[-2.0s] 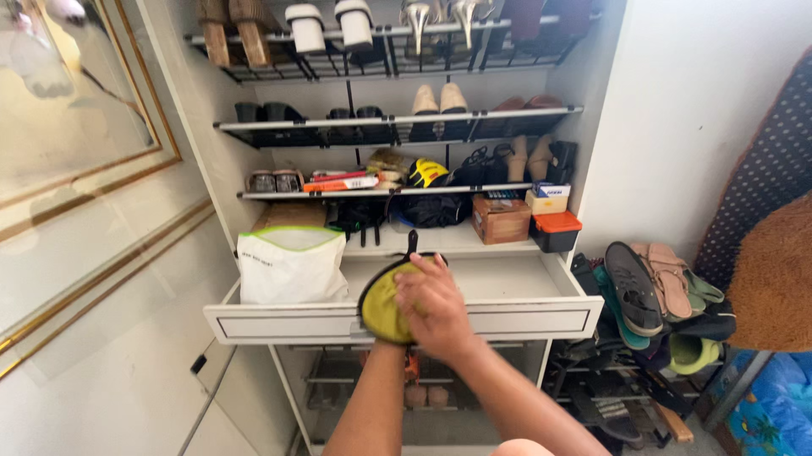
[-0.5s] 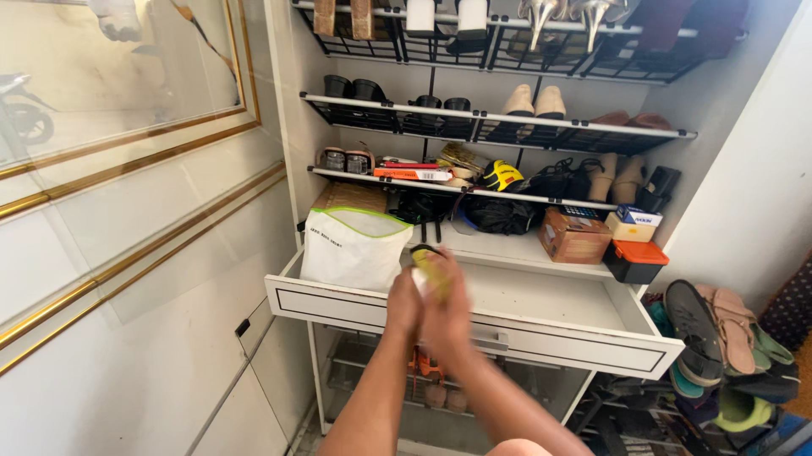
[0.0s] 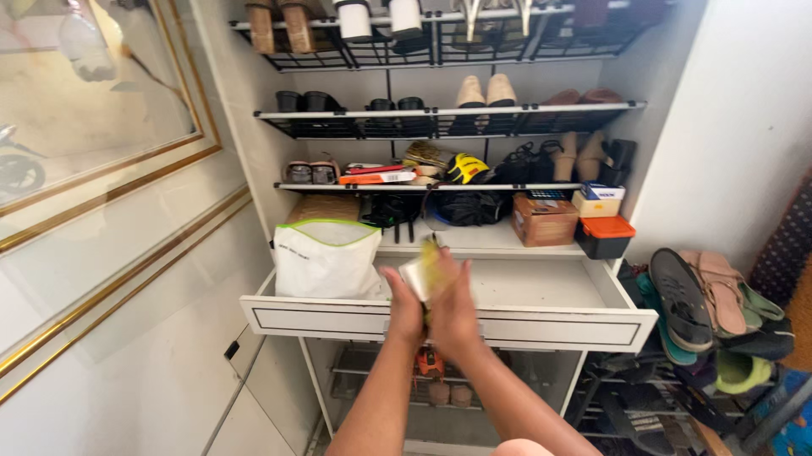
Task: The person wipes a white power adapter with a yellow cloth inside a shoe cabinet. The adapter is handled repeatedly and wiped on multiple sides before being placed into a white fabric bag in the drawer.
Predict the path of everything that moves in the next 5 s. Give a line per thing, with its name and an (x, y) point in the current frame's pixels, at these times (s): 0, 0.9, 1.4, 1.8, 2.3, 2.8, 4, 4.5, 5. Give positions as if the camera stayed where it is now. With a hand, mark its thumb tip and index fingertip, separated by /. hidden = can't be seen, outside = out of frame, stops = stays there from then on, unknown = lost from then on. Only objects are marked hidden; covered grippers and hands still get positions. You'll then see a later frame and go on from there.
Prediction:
white power adapter: (414, 277) (405, 279) (396, 289) (381, 277) (361, 262) (376, 272) (371, 263) (353, 231) (321, 224)
yellow cloth with black trim: (433, 267) (425, 288) (401, 271) (371, 271) (372, 261) (406, 271) (388, 289) (384, 268) (363, 228)
left hand: (386, 270)/(431, 266) (389, 261)/(402, 273) (369, 272)/(392, 268) (339, 258)/(378, 256) (338, 248)/(365, 240) (341, 262)/(374, 253) (342, 251)/(370, 248) (321, 220)/(351, 219) (313, 230)/(306, 224)
right hand: (435, 290)/(432, 266) (423, 301)/(428, 276) (403, 282)/(394, 263) (366, 291)/(360, 275) (377, 273)/(376, 251) (401, 263)/(396, 263) (403, 262)/(395, 261) (377, 234)/(373, 235) (343, 213)/(348, 210)

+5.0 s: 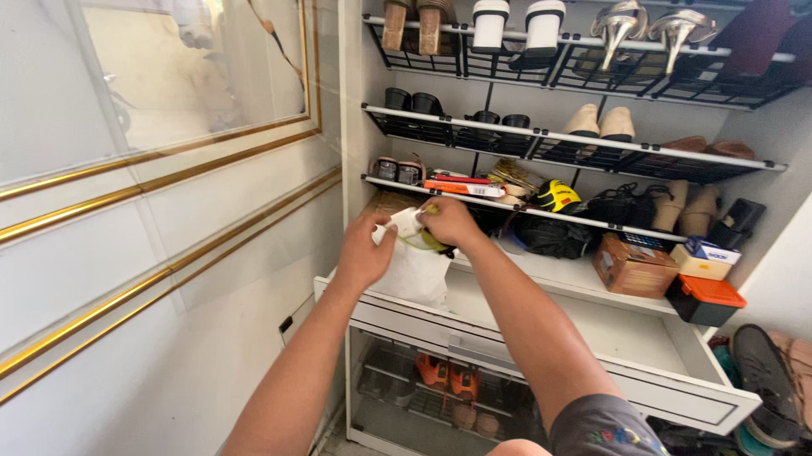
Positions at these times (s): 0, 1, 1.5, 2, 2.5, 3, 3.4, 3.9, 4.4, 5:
yellow cloth with black trim: (435, 237) (474, 269) (472, 267) (516, 280) (476, 262) (432, 243) (451, 236) (436, 253) (445, 253) (449, 247)
white fabric bag with green zipper: (409, 263) (398, 261) (401, 260) (433, 270) (424, 268) stops
left hand: (394, 229)/(387, 221) (350, 225)/(346, 212) (354, 225)/(355, 226) (372, 231)/(378, 232) (369, 233)/(376, 235) (370, 232)/(377, 237) (358, 230)/(366, 237) (358, 233)/(363, 236) (357, 234)/(365, 242) (374, 239)/(379, 247)
right hand: (419, 217)/(423, 215) (454, 252)/(457, 245) (462, 245)/(464, 241) (511, 258)/(512, 257) (426, 283)/(434, 224) (423, 256)/(426, 239) (441, 250)/(443, 228) (434, 264)/(429, 240) (441, 261)/(443, 252) (445, 256)/(448, 247)

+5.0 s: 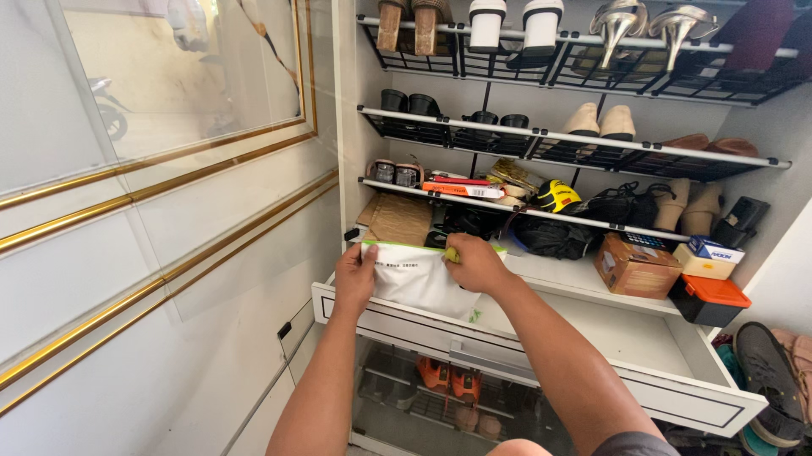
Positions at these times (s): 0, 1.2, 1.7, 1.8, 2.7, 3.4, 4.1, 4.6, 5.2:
yellow cloth with black trim: (452, 255) hidden (502, 254) (508, 259) (521, 279) (561, 275) (562, 278) (582, 278) (582, 278)
white fabric bag with green zipper: (422, 280) (429, 279) (425, 278) (429, 281) (445, 283) (441, 276) (441, 279) (456, 282) (456, 282)
left hand: (375, 248)/(380, 256) (364, 247)/(373, 244) (355, 242)/(366, 246) (358, 240)/(358, 233) (420, 245)/(425, 242) (505, 277)/(507, 257) (507, 273)/(502, 253) (536, 253)/(528, 218) (451, 251)/(438, 217)
right hand: (448, 264)/(451, 255) (396, 251)/(385, 245) (499, 257)/(496, 254) (497, 259)/(495, 249) (494, 264)/(493, 259) (559, 271)/(553, 263) (545, 280)/(549, 254) (573, 263)/(597, 230) (482, 250)/(495, 214)

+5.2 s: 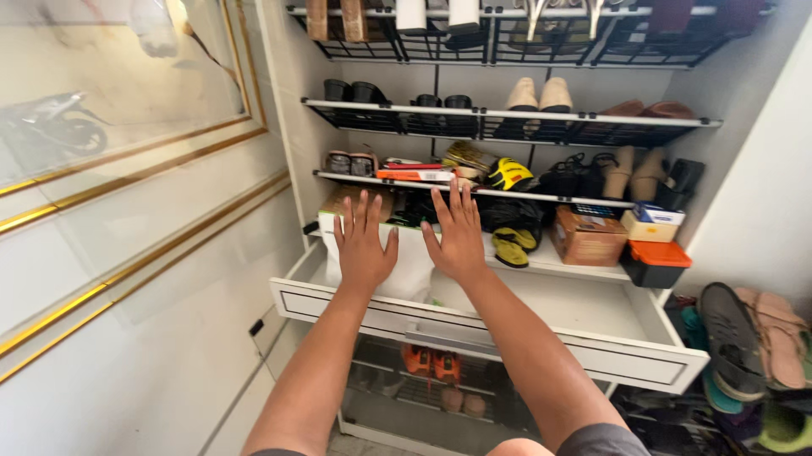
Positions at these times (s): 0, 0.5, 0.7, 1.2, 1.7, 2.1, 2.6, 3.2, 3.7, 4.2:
right hand: (424, 226)/(434, 189) (411, 233)/(421, 198) stops

